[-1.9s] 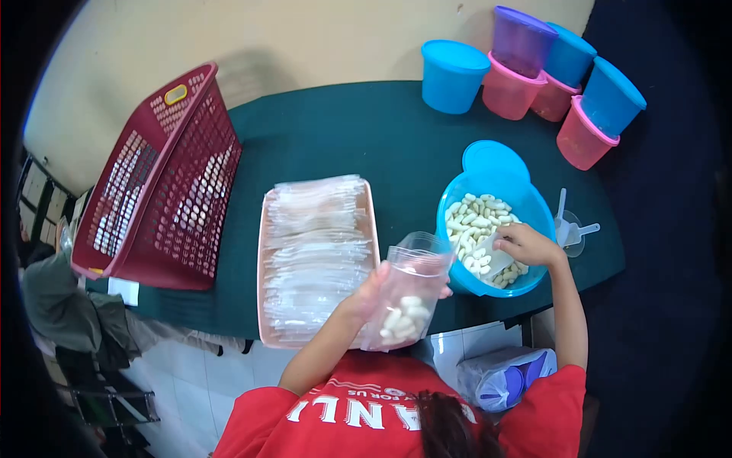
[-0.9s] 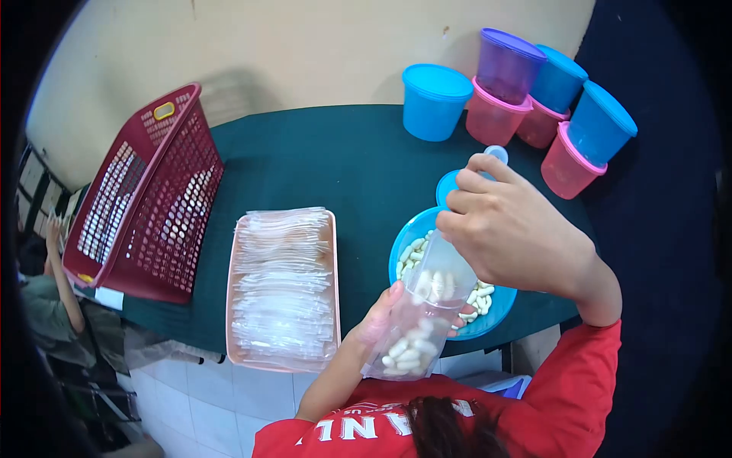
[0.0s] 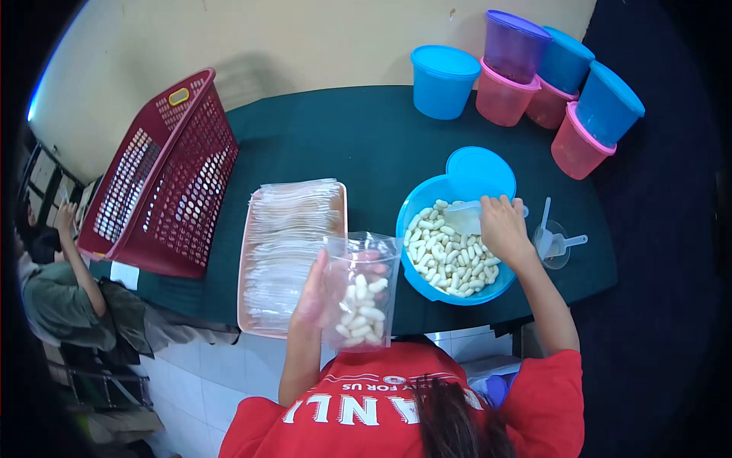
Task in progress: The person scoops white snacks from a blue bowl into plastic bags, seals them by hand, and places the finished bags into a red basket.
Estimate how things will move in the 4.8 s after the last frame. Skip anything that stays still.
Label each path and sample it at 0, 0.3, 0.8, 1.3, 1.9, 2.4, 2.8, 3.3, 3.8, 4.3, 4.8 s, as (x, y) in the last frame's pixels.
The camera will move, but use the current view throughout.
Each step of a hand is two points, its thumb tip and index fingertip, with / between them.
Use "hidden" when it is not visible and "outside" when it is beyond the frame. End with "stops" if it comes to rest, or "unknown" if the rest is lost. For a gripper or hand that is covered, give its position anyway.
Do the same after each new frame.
translucent plastic scoop: (469, 218) (462, 244) (471, 252) (489, 230) (472, 196) (478, 221) (471, 232) stops
clear zip bag: (361, 293) (355, 297) (347, 313) (381, 313) (431, 289) (433, 299) (429, 290) (414, 292) (300, 360) (250, 400) (207, 341)
left hand: (310, 247)/(373, 255) (313, 229)/(372, 256) (307, 237)/(363, 267) (317, 240)/(392, 260) (407, 224)/(455, 241) (432, 230)/(463, 246) (404, 239)/(428, 237) (388, 269)/(400, 261) (233, 374)/(238, 374) (189, 405)/(193, 404) (157, 361)/(154, 354)
right hand: (484, 218)/(485, 207) (482, 242)/(475, 231) (481, 226)/(485, 233) (500, 202)/(510, 211) (490, 165)/(498, 164) (485, 198)/(495, 193) (494, 205)/(488, 196) (444, 260)/(429, 252) (254, 372)/(255, 369) (188, 404)/(192, 399) (164, 351)/(164, 343)

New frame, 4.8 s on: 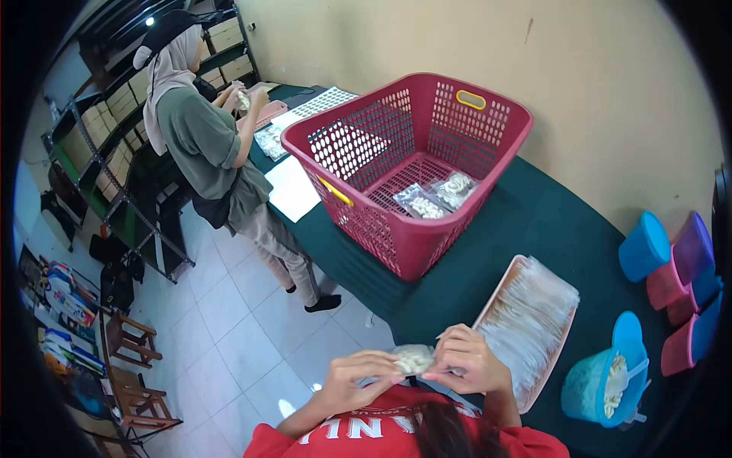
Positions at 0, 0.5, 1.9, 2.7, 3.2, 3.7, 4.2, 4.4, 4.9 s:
clear zip bag: (413, 361) (447, 347) (382, 183) hidden hidden hidden hidden hidden hidden
clear zip bag: hidden hidden hidden (503, 376) (541, 421) (597, 432) (613, 412) (625, 414) (618, 434)
left hand: (395, 376)/(400, 369) (418, 337)/(418, 331) (367, 321)/(400, 323) (486, 374)/(492, 371) (532, 416)/(538, 415) (604, 384)/(602, 385) (594, 452)/(643, 411) (613, 443)/(651, 389) outside/(633, 413)
right hand: (428, 375)/(439, 370) (470, 346)/(482, 339) (407, 353)/(466, 347) outside outside/(546, 457) outside/(591, 453) (614, 435)/(614, 429) (635, 432)/(641, 412) (620, 437)/(634, 430)

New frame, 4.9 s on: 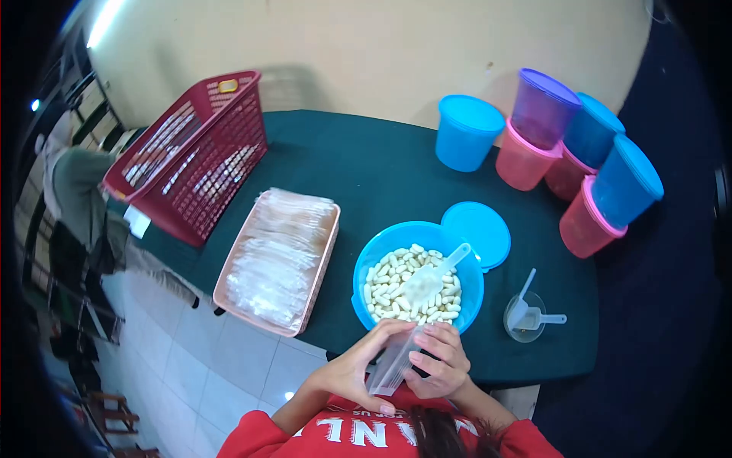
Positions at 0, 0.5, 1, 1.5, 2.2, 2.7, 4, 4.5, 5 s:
clear zip bag: (395, 361) (385, 361) (358, 369) (340, 355) (353, 283) (350, 256) (353, 290) (343, 294) (329, 347)
left hand: (392, 412)/(411, 326) (395, 383)/(406, 324) (353, 364)/(394, 322) (365, 350)/(379, 304) (265, 310)/(321, 246) (299, 268)/(289, 250) (313, 264)/(309, 258) (282, 295)/(278, 286) (317, 390)/(328, 296)
right hand: (403, 367)/(406, 358) (393, 352)/(393, 347) (377, 341)/(373, 332) (360, 324)/(356, 314) (401, 285)/(402, 281) (410, 274)/(414, 272) (399, 274)/(404, 267) (392, 318)/(396, 307) (366, 377)/(360, 378)

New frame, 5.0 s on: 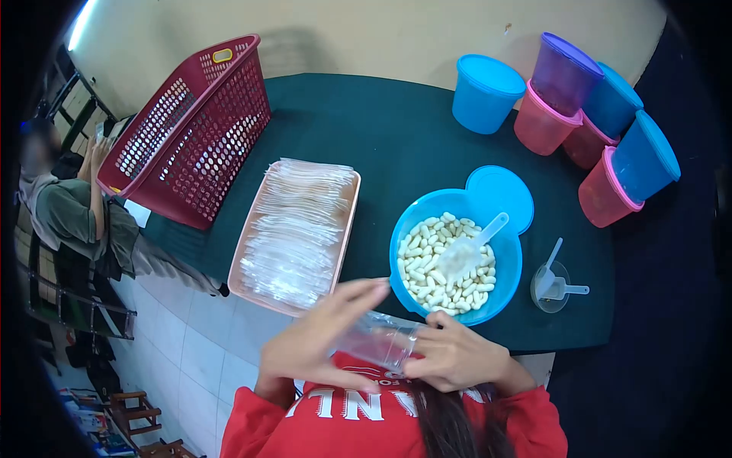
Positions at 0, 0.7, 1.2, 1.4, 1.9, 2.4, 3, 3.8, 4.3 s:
translucent plastic scoop: (464, 254) (464, 254) (437, 217) (414, 226) (436, 269) (446, 271) (451, 250) (428, 216) (432, 270)
clear zip bag: (377, 341) (398, 344) (402, 355) (415, 358) (407, 358) (414, 342) (420, 297) (400, 306) (403, 307)
left hand: (372, 394)/(381, 290) (399, 377)/(408, 311) (402, 390)/(403, 313) (413, 397)/(420, 314) (403, 389)/(403, 305) (440, 360)/(414, 294) (461, 306)/(432, 244) (416, 339)/(395, 264) (414, 339)/(389, 266)
right hand: (417, 369)/(412, 370) (501, 280)/(508, 273) (468, 226)/(463, 220) (447, 223)/(439, 219) (465, 279)/(470, 272) (468, 270)/(476, 272) (494, 233)/(502, 233) (459, 212)/(456, 212) (453, 254)/(452, 252)

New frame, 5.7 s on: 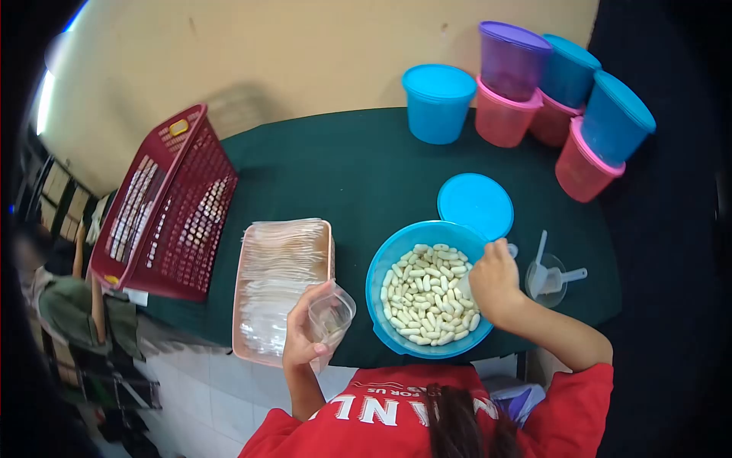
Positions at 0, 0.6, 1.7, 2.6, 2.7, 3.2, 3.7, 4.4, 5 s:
translucent plastic scoop: (471, 282) (422, 311) (442, 229) (432, 313) (431, 309) (401, 311) (416, 291) (428, 291) (428, 291)
clear zip bag: (329, 323) (298, 301) (406, 289) (353, 324) (359, 328) (387, 330) (341, 320) (380, 334) (343, 386)
left hand: (330, 351)/(332, 283) (277, 323)/(294, 261) (438, 306)/(391, 233) (378, 356)/(343, 285) (381, 356)/(345, 287) (412, 355)/(387, 290) (340, 357)/(322, 282) (348, 312)/(349, 306) (310, 374)/(312, 371)
right hand: (486, 280)/(489, 275) (433, 303)/(449, 309) (481, 217)/(484, 207) (443, 306)/(452, 305) (444, 301)/(453, 303) (432, 305)/(438, 299) (432, 300)/(438, 277) (400, 312)/(391, 302) (340, 368)/(335, 368)

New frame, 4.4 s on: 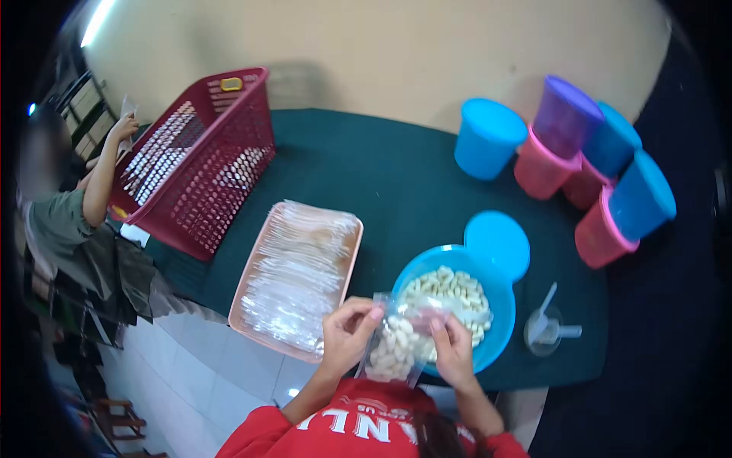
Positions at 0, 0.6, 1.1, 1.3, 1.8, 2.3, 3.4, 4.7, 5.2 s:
clear zip bag: (395, 341) (346, 384) (241, 413) (212, 422) (173, 400) (141, 303) (130, 207) hidden hidden
clear zip bag: hidden hidden hidden hidden hidden hidden hidden (265, 332) (261, 355)
left hand: (377, 313)/(379, 307) (324, 364)/(325, 362) (219, 407)/(218, 404) (188, 414)/(187, 414) (156, 401)/(154, 399) (122, 305)/(117, 291) (107, 314)/(109, 314) (268, 378)/(253, 358) (277, 395)/(282, 392)
right hand: (427, 324)/(419, 312) (357, 365)/(352, 364) (222, 410)/(222, 404) (193, 414)/(190, 409) (155, 393)/(151, 388) (133, 292)/(124, 289) (133, 164)/(145, 135) (280, 323)/(282, 322) (293, 381)/(282, 365)

